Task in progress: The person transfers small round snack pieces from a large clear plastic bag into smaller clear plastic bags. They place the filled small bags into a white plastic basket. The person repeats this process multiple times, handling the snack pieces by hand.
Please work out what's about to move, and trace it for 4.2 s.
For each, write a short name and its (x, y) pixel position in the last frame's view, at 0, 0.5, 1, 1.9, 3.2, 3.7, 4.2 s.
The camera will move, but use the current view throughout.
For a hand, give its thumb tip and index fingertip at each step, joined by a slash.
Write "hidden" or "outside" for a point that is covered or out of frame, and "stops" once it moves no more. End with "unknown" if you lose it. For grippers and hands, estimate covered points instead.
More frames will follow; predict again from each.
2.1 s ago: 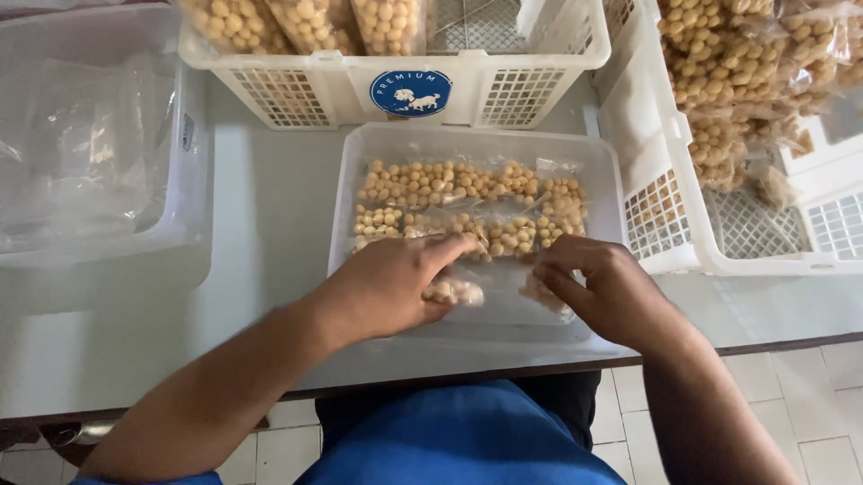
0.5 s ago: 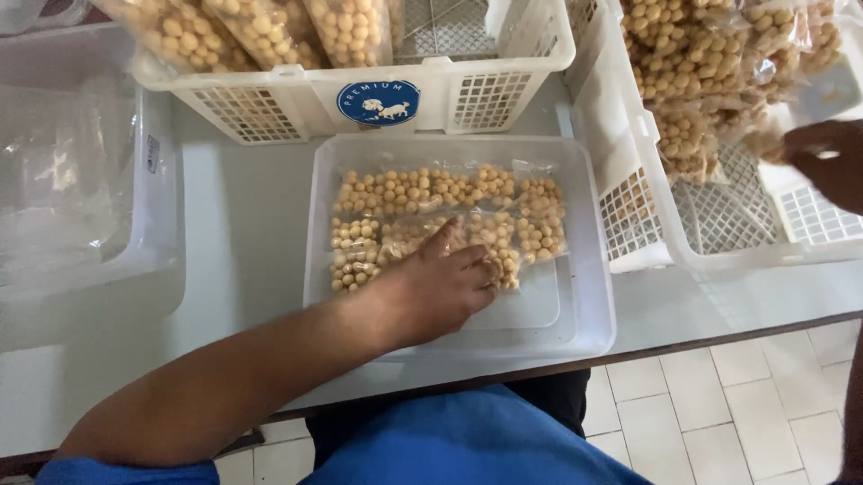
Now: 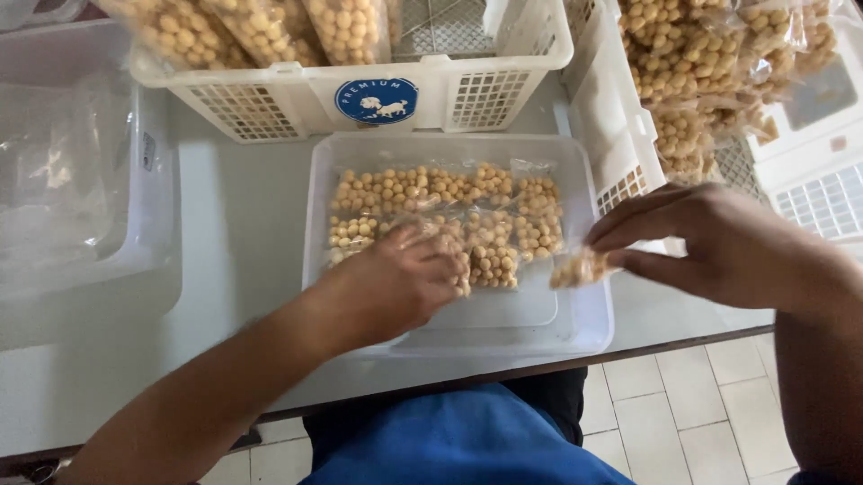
small clear snack packet: (454, 269) (449, 251) (451, 257) (425, 263) stops
small clear snack packet: (580, 268) (545, 267) (539, 266) (535, 240) stops
bunch of small snack packets: (682, 148) (682, 148) (682, 148) (682, 148) (700, 162) (660, 149) (419, 326)
left hand: (428, 301)/(456, 289) (431, 296)/(460, 291) (446, 314)/(449, 313) (408, 335)/(409, 320) (403, 331)/(407, 320) (409, 285)/(413, 241) (439, 349)/(431, 282)
right hand: (613, 266)/(589, 251) (576, 268)/(555, 256) (557, 278)/(545, 258) (685, 128)/(697, 136) (705, 155)/(706, 146) (729, 115)/(705, 122) (435, 338)/(413, 300)

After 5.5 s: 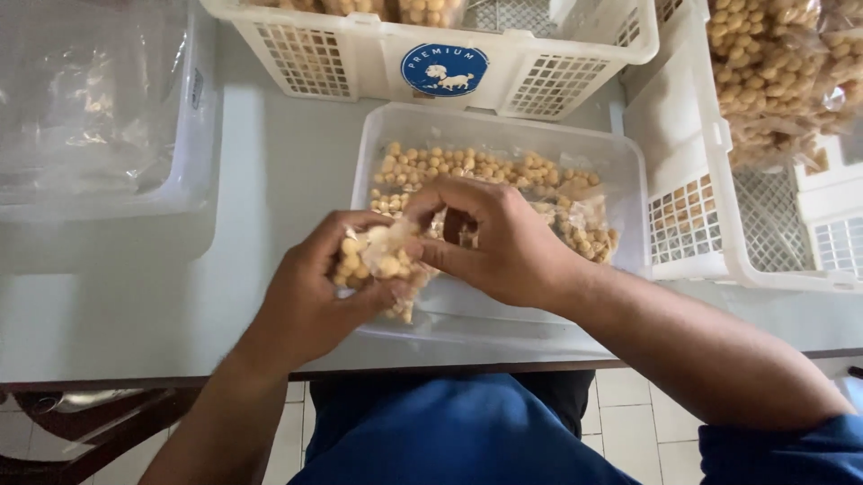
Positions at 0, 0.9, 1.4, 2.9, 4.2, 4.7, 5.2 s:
bunch of small snack packets: (380, 264) (449, 282) (490, 290) (486, 289) (496, 292) stops
small clear snack packet: hidden hidden hidden (685, 226) (555, 304) stops
small clear snack packet: hidden hidden hidden hidden (758, 152) (749, 151) (778, 156)
left hand: (403, 287)/(387, 229) (463, 284)/(467, 234) (464, 284)/(490, 259) (449, 284)/(488, 234) (452, 376)/(487, 340) (455, 365)/(480, 334) (459, 358)/(486, 322)
right hand: (412, 251)/(424, 226) (459, 280)/(472, 274) (577, 289)/(570, 278) (701, 237)/(711, 216) (706, 202)/(718, 184) (741, 177)/(727, 168) (823, 160)/(831, 129)

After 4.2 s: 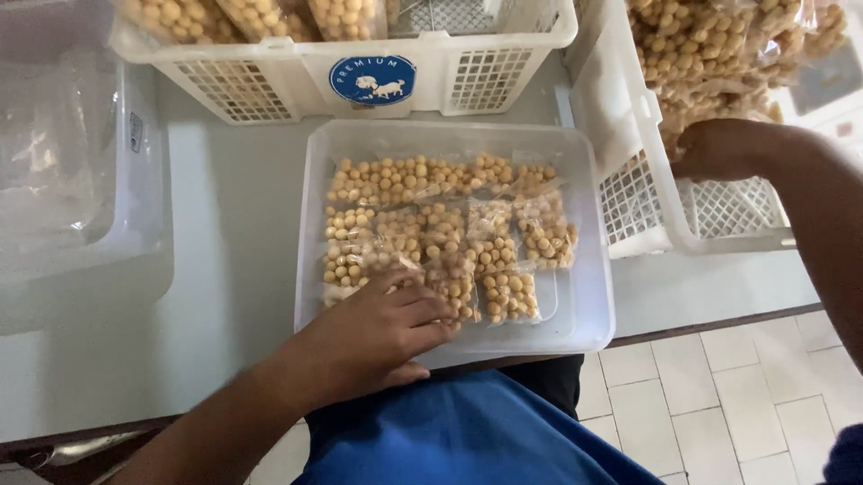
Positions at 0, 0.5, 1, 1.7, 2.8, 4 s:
small clear snack packet: (708, 110) (699, 111) (726, 112) (547, 246) (532, 257) (532, 257)
translucent plastic tray: (453, 236) (453, 236) (453, 236) (453, 236) (445, 231) (423, 206)
left hand: (423, 376)/(452, 336) (425, 365)/(445, 331) (428, 358)/(449, 318) (515, 315)/(537, 290) (445, 219)/(454, 185) (52, 237)/(33, 197)
right hand: (664, 167)/(676, 148) (694, 137)/(680, 130) (768, 110)/(770, 78) (600, 267)/(607, 277) (622, 290)/(607, 255) (584, 237)/(568, 214)

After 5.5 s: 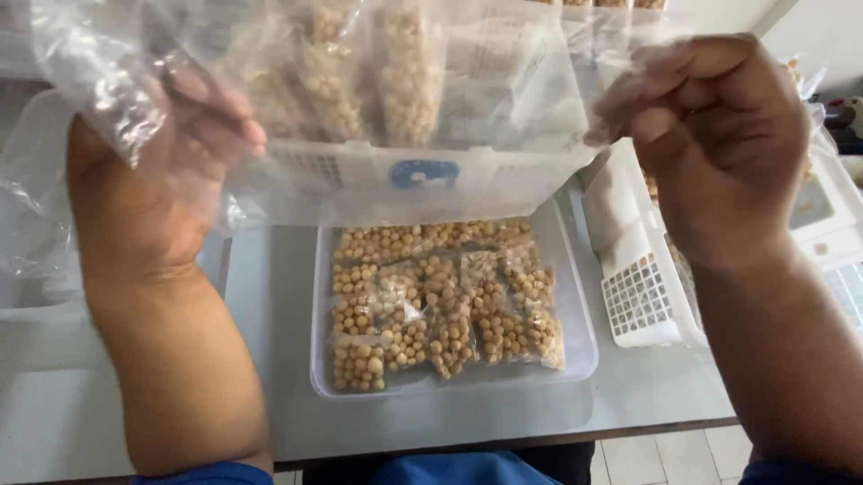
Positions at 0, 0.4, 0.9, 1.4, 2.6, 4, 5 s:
large empty clear plastic bag: (371, 115) (360, 99) (375, 108) (395, 105) (513, 200) (539, 262) (550, 244)
left hand: (165, 114)/(186, 94) (166, 93)/(192, 89) (193, 73)/(221, 83) (234, 73)/(259, 79) (421, 162)/(402, 110) (435, 180)/(450, 146) (413, 161)/(432, 126)
right hand: (628, 117)/(656, 81) (624, 51)/outside (612, 67)/(618, 45) (599, 66)/(624, 44) (493, 184)/(472, 103) (460, 303)/(415, 268) (477, 248)/(448, 147)

